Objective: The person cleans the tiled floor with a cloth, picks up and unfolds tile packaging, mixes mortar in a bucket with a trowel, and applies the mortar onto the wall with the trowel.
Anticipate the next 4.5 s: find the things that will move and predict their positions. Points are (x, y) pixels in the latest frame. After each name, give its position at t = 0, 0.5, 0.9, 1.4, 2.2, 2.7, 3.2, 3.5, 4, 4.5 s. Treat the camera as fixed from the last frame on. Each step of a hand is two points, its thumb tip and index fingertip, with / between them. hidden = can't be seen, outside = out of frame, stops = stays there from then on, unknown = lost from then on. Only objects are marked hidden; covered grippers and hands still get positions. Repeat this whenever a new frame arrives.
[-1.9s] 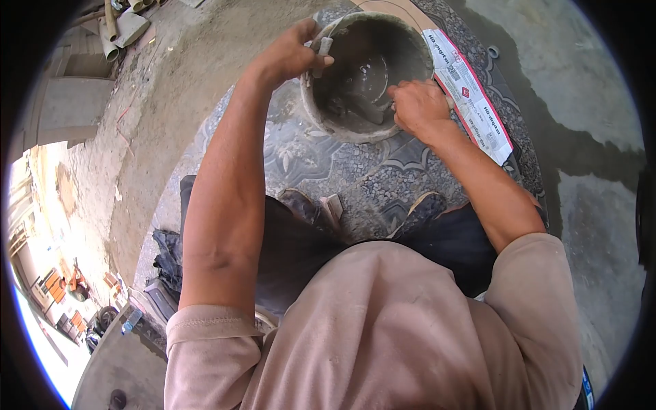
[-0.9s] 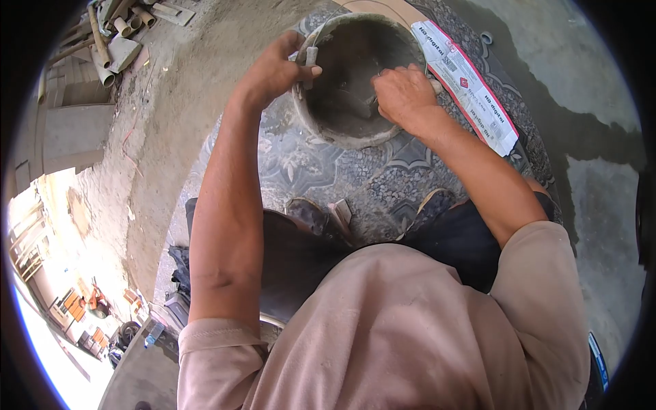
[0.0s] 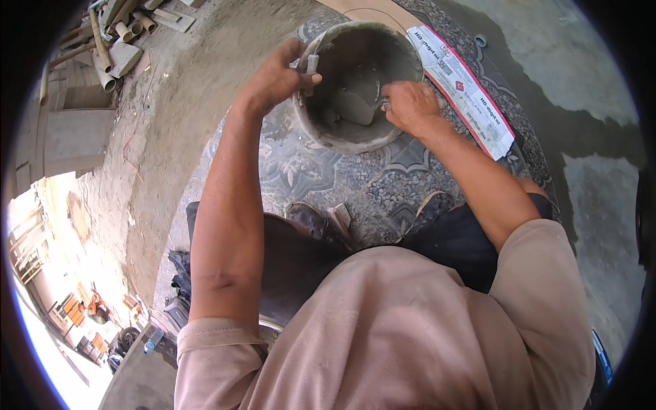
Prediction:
mortar-covered metal trowel: (365, 107) (362, 115) (382, 97) hidden hidden hidden hidden hidden hidden hidden
left hand: (321, 77)/(315, 58) (325, 72)/(318, 57) (286, 70)/(280, 65) (282, 72)/(273, 66) (288, 62)/(276, 53) stops
right hand: (392, 107)/(387, 97) (386, 124)/(389, 113) (406, 126)/(408, 111) unknown

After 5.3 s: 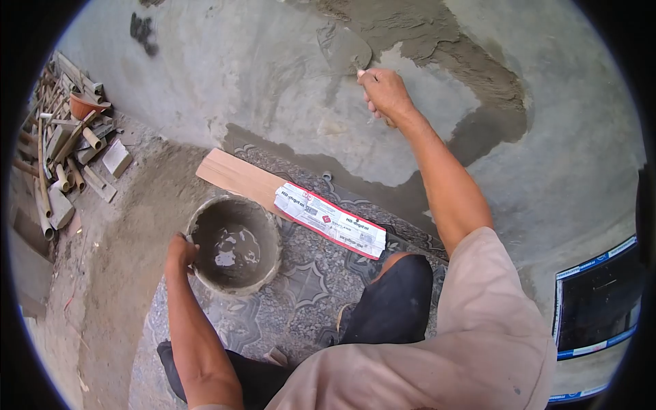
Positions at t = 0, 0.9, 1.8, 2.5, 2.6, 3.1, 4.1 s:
mortar-covered metal trowel: (351, 56) (401, 8) (375, 43) (385, 21) (410, 23) (401, 49) (379, 84)
right hand: (364, 74)/(365, 87) (412, 25)/(422, 38) (388, 60)/(399, 73) (382, 42)/(387, 50) (409, 45)/(412, 53) (402, 75)/(410, 81) (396, 104)/(398, 115)

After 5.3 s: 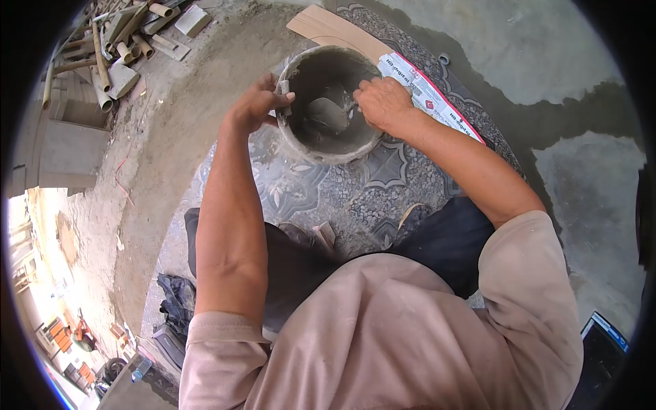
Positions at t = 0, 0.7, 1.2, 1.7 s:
left hand: (293, 94)/(289, 88) (303, 99)/(300, 86) stops
right hand: (365, 106)/(367, 100) (364, 110)/(366, 108) (370, 110)/(370, 109) (361, 127)/(362, 120)

